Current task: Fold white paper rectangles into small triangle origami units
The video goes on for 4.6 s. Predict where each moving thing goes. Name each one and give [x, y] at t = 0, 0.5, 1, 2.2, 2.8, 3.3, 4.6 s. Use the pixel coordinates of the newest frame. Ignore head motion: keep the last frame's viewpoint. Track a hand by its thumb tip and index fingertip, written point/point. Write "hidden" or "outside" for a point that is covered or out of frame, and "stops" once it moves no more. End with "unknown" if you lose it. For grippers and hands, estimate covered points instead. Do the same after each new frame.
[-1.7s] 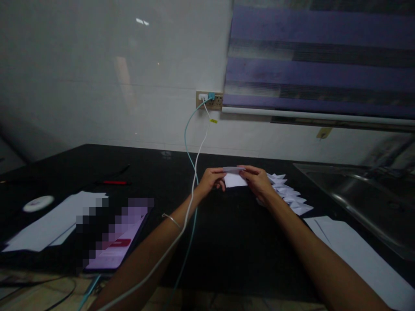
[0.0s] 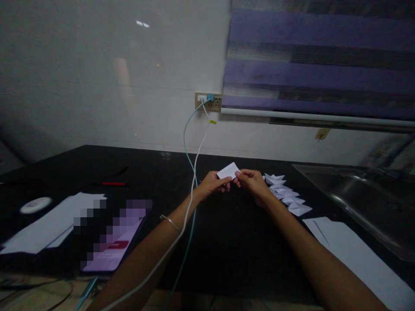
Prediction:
left hand: [232, 178]/[232, 183] [232, 176]/[231, 182] [228, 171]/[229, 176] [224, 171]/[225, 176] [225, 168]/[225, 178] [224, 170]/[224, 178] [224, 172]/[228, 168]

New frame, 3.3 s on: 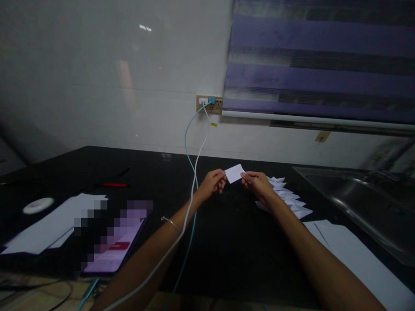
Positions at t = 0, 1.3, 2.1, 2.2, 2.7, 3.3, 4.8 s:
white paper piece: [234, 174] [233, 176] [233, 175] [233, 175] [230, 182] [228, 189] [229, 176]
left hand: [225, 172]/[225, 180] [225, 174]/[229, 170] [225, 172]/[223, 179] [225, 173]/[223, 179] [231, 179]/[231, 188] [236, 184]/[234, 198] [228, 174]/[225, 190]
right hand: [241, 174]/[241, 181] [239, 176]/[242, 183] [239, 175]/[242, 183] [239, 175]/[242, 184] [237, 180]/[241, 189] [234, 185]/[238, 191] [232, 178]/[233, 185]

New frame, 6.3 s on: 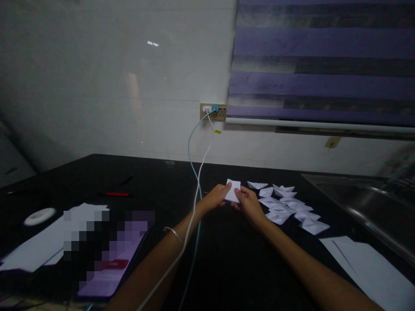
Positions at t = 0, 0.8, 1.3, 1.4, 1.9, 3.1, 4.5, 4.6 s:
left hand: [232, 183]/[232, 201] [230, 180]/[231, 196] [233, 183]/[233, 194] [237, 188]/[236, 192] [236, 188]/[236, 189] [235, 190]/[234, 194] [240, 194]/[241, 197] [239, 193]/[242, 195]
right hand: [234, 189]/[231, 192] [233, 190]/[230, 195] [237, 188]/[236, 193] [239, 187]/[238, 192] [241, 189]/[240, 182] [244, 190]/[242, 184] [244, 186]/[242, 179] [244, 185]/[242, 179]

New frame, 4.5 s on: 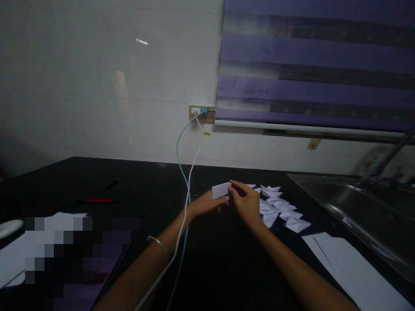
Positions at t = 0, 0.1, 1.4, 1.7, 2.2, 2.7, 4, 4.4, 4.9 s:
white paper piece: [222, 190] [222, 190] [224, 190] [224, 190] [225, 189] [216, 197] [227, 195] [229, 186] [223, 193]
left hand: [228, 197]/[229, 199] [227, 195]/[230, 197] [215, 191]/[213, 191] [203, 198]/[193, 193] [171, 207]/[163, 200] [198, 187]/[198, 193] [224, 194]/[227, 191] [224, 191]/[226, 190] [225, 192]/[226, 188]
right hand: [232, 188]/[230, 181] [232, 187]/[230, 181] [236, 184]/[233, 182] [236, 185]/[233, 183] [236, 184]/[233, 183] [228, 190]/[225, 189] [223, 195]/[224, 193] [225, 197]/[228, 193] [223, 201]/[223, 197]

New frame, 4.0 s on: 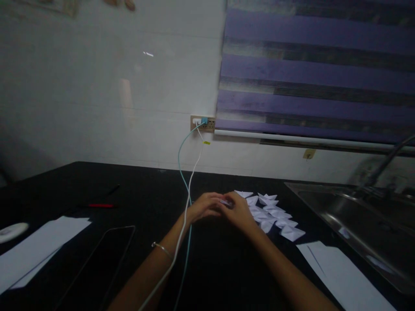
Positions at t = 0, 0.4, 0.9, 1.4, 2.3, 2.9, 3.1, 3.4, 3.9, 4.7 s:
white paper piece: [225, 202] [227, 193] [221, 200] [222, 203] [223, 201] stops
right hand: [221, 202]/[222, 200] [223, 204]/[226, 200] [221, 208]/[221, 204] [221, 210]/[222, 206] [230, 197]/[228, 200] [233, 194]/[231, 198] stops

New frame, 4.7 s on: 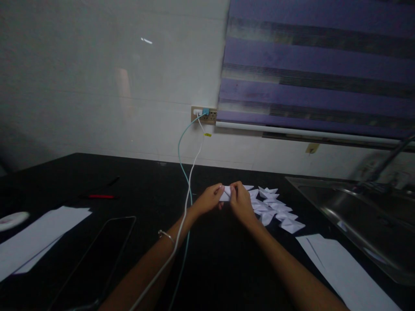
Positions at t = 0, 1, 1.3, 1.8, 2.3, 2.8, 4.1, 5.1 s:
left hand: [225, 188]/[225, 197] [223, 185]/[221, 195] [221, 183]/[219, 192] [224, 186]/[224, 188] [217, 177]/[221, 187] [221, 184]/[220, 184] [222, 190]/[220, 193] [221, 184]/[218, 190]
right hand: [233, 188]/[230, 190] [223, 193]/[223, 194] [221, 197]/[222, 192] [223, 196]/[226, 194] [237, 194]/[229, 187] [233, 194]/[230, 177] [227, 193]/[221, 193] [226, 193]/[222, 185]

